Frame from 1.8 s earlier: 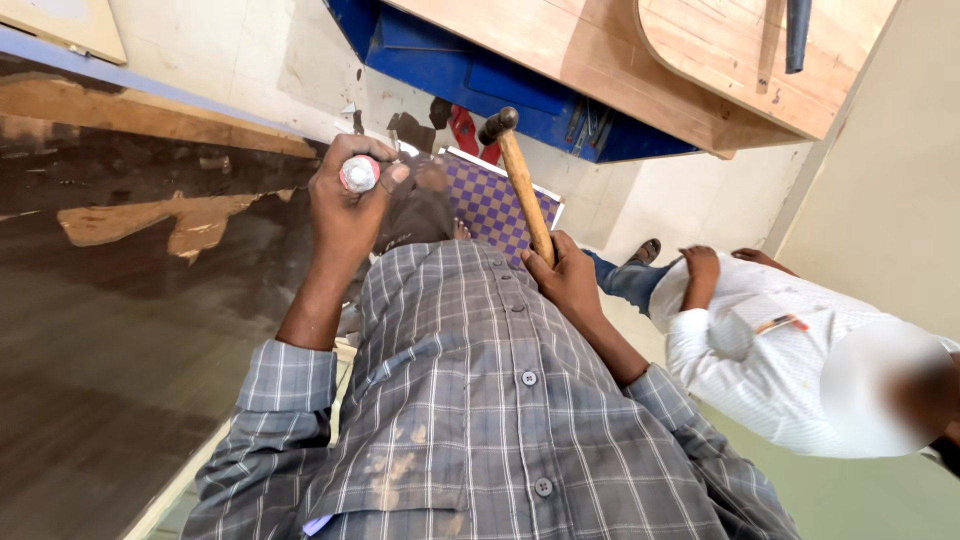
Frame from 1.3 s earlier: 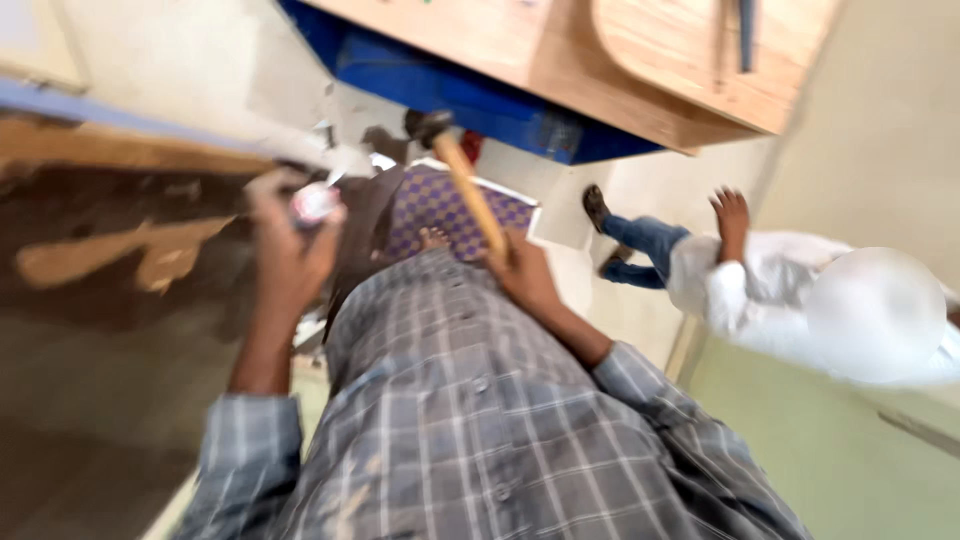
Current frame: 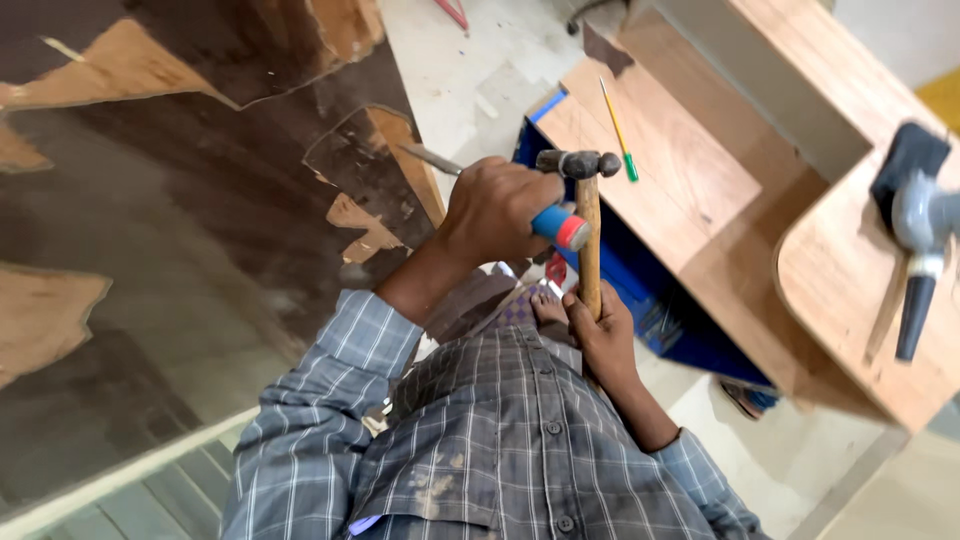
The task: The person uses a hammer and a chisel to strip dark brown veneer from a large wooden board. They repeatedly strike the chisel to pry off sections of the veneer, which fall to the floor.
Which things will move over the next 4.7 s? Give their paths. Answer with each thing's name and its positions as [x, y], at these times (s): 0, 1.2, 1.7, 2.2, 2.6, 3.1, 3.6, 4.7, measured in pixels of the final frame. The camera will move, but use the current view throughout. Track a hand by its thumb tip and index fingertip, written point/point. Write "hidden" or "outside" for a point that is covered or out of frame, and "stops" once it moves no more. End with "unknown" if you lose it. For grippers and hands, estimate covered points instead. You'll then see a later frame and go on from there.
ball-peen hammer with wooden handle: [588, 233] [590, 183] [636, 142] [677, 48] [643, 81] [681, 79] [723, 62] [662, 84]
chisel with blue and red handle: [518, 207] [514, 39] [516, 16] outside [492, 40] [522, 23] [517, 14] [508, 11]
left hand: [563, 210]/[540, 206] [563, 29]/[537, 18] [569, 5]/outside outside [538, 29]/[512, 10] [570, 14]/[551, 0] [562, 7]/outside outside
right hand: [568, 298]/[572, 297] [588, 252]/[594, 255] [617, 208]/[621, 209] [649, 139]/[655, 153] [634, 158]/[639, 162] [654, 163]/[658, 168] [680, 156]/[683, 165] [635, 154]/[638, 160]

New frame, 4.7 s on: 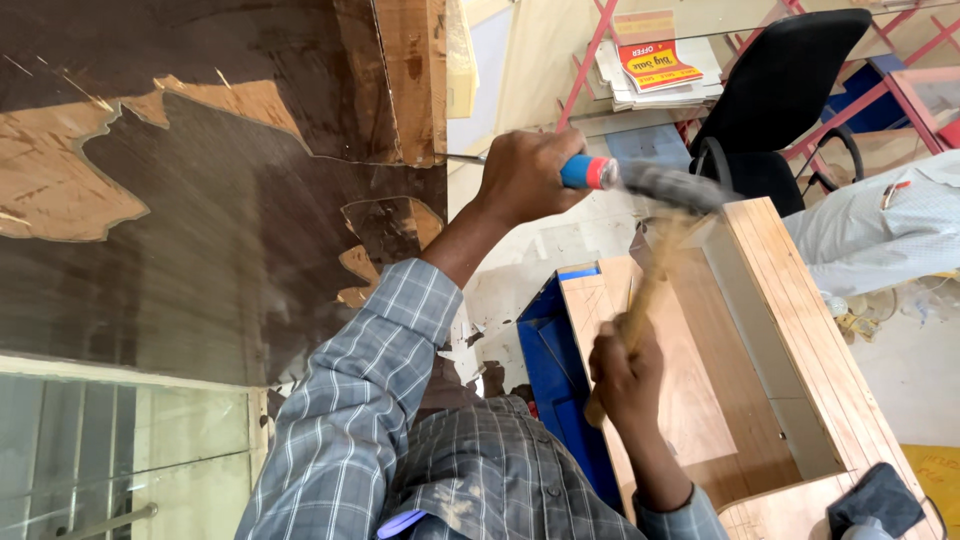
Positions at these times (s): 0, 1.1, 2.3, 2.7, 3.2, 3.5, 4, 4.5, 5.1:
ball-peen hammer with wooden handle: [654, 279] [748, 304] [671, 266] [620, 289] [625, 335] [675, 295] [620, 240] [567, 285] [556, 365]
chisel with blue and red handle: [552, 168] [551, 176] [538, 169] [525, 204] [515, 234] [528, 170] [515, 163] [474, 202] [412, 233]
left hand: [593, 174]/[569, 159] [592, 186]/[571, 170] [568, 178]/[559, 160] [559, 212]/[543, 200] [542, 245]/[533, 239] [567, 183]/[554, 159] [544, 187]/[526, 155] [502, 218]/[483, 197] [452, 231]/[433, 230]
right hand: [608, 324]/[611, 331] [652, 347]/[645, 357] [614, 314]/[618, 320] [596, 337]/[600, 345] [600, 372]/[600, 379] [636, 342]/[636, 350] [581, 293]/[585, 298] [551, 335]/[556, 341] [543, 405]/[544, 411]

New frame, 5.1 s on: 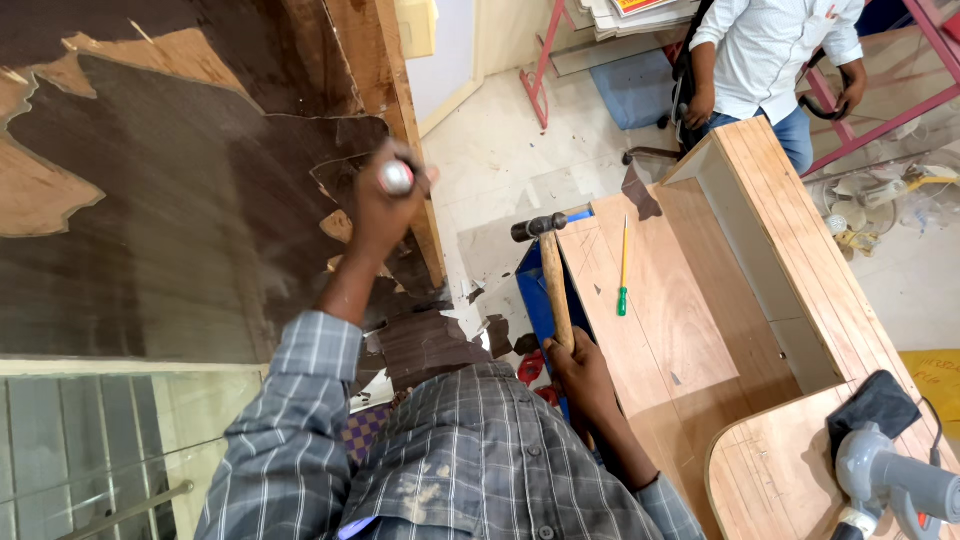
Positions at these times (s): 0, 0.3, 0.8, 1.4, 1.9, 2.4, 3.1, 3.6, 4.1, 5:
ball-peen hammer with wooden handle: [558, 300] [534, 308] [488, 312] [482, 326] [495, 327] [491, 330] [527, 328] [525, 339] [523, 318] [501, 290]
chisel with blue and red handle: [394, 177] [366, 148] [368, 181] [371, 212] [422, 305] [363, 206] [465, 229] [461, 215] [457, 200] [446, 200]
left hand: [436, 171]/[416, 171] [409, 144]/[398, 140] [399, 177]/[394, 161] [401, 208]/[397, 187] [424, 289]/[429, 278] [393, 216]/[376, 185] [475, 250]/[489, 232] [486, 238]/[477, 220] [485, 217]/[477, 198] [470, 214]/[464, 198]
right hand: [548, 340]/[550, 346] [528, 358]/[529, 357] [496, 363]/[495, 361] [483, 380]/[494, 386] [491, 381]/[501, 381] [489, 382]/[499, 383] [508, 374]/[512, 385] [498, 385]/[503, 394] [485, 363]/[497, 373] [481, 329]/[490, 347]

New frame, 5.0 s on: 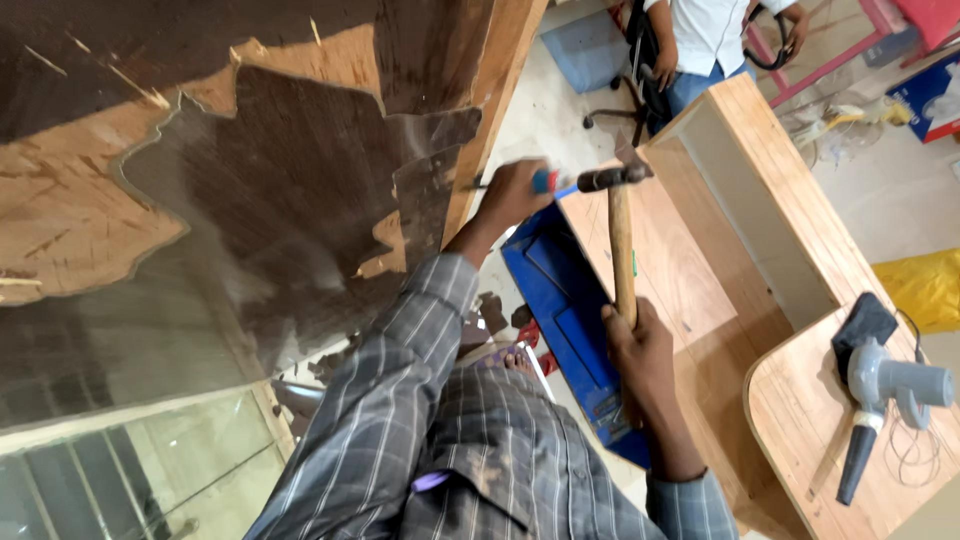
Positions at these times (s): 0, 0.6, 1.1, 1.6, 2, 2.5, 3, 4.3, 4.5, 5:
ball-peen hammer with wooden handle: [622, 270] [646, 288] [648, 307] [619, 275] [645, 285] [660, 301] [648, 297] [620, 272] [647, 271] [646, 270]
chisel with blue and red handle: [525, 183] [547, 203] [551, 197] [525, 190] [539, 217] [542, 203] [524, 222] [544, 143] [546, 150] [552, 159]
left hand: [552, 195]/[546, 180] [570, 224]/[567, 205] [576, 218]/[574, 196] [552, 205]/[546, 189] [556, 237]/[559, 220] [564, 223]/[563, 204] [548, 244]/[542, 227] [575, 177]/[555, 153] [571, 188]/[550, 157] [567, 190]/[565, 166]
right hand: [607, 311]/[615, 327] [615, 327]/[619, 331] [608, 329]/[613, 333] [601, 315]/[609, 331] [613, 323]/[617, 329] [618, 339]/[621, 346] [612, 335]/[615, 341] [596, 324]/[598, 330] [616, 326]/[617, 332] [611, 328]/[623, 328]

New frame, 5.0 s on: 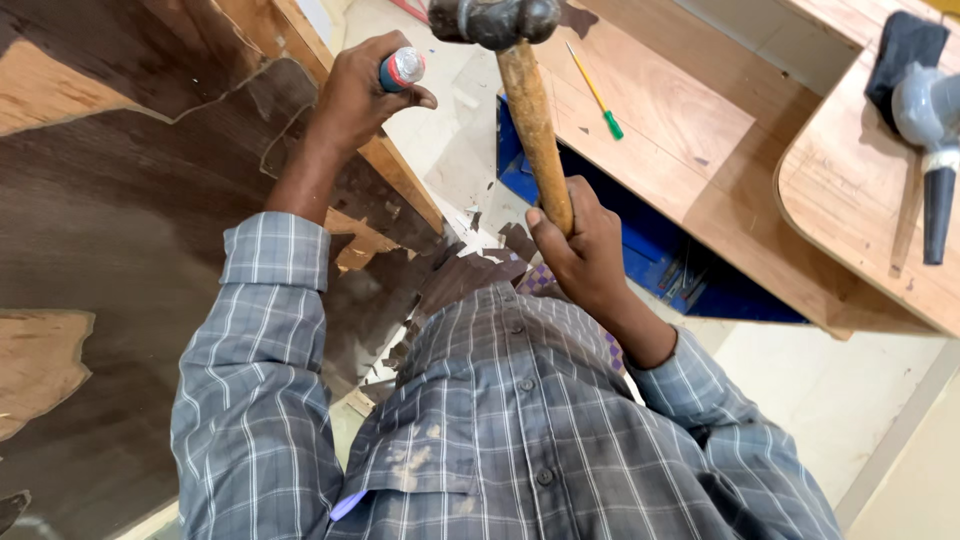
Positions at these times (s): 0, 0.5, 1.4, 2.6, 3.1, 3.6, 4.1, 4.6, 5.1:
ball-peen hammer with wooden handle: [535, 132] [496, 112] [500, 101] [493, 87] [512, 121] [506, 235] [524, 196] [522, 167] [511, 155]
chisel with blue and red handle: [393, 73] [392, 53] [377, 45] [398, 42] [317, 63] [465, 313] [458, 281] [447, 235] outside
left hand: [432, 96]/[411, 72] [436, 84]/[423, 38] [424, 75]/[415, 34] [440, 75]/[426, 25] [367, 70]/[337, 55] [485, 322]/[475, 302] [527, 293]/[533, 297] [481, 223]/[440, 197] outside
right hand: [533, 214]/[547, 207] [507, 199]/[522, 189] [515, 198]/[532, 202] [508, 182]/[522, 183] [522, 207]/[536, 210] [534, 282]/[553, 271] [558, 240]/[566, 231] [558, 208]/[571, 202] [545, 204]/[559, 199]

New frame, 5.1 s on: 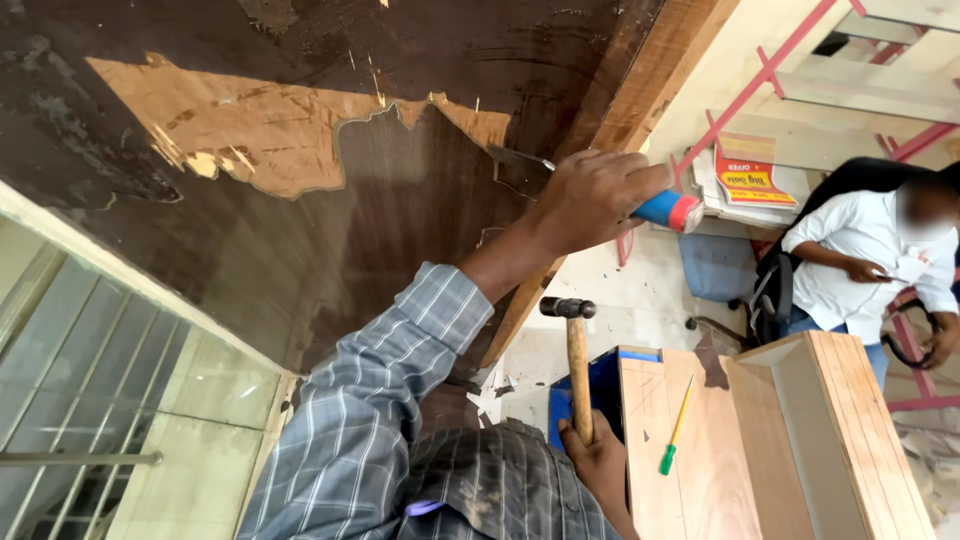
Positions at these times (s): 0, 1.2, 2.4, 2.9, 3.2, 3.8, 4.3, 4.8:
ball-peen hammer with wooden handle: [579, 372] [715, 285] [713, 282] [665, 335] [648, 333] [664, 324] [698, 315] [635, 274]
chisel with blue and red handle: [615, 193] [601, 166] [580, 174] [469, 269] [514, 246] [521, 166] [521, 161] [519, 140]
left hand: [652, 218]/[665, 178] [642, 165]/[630, 149] [611, 179]/[611, 159] [503, 267]/[496, 248] [549, 251]/[546, 254] [552, 183]/[565, 164] [584, 174]/[545, 153] [569, 145]/[549, 128]
right hand: [562, 422]/[573, 431] [671, 331]/[682, 343] [662, 330]/[675, 340] [624, 374]/[632, 379] [610, 374]/[617, 375] [619, 372]/[627, 375] [610, 343]/[622, 349] [591, 326]/[605, 330]

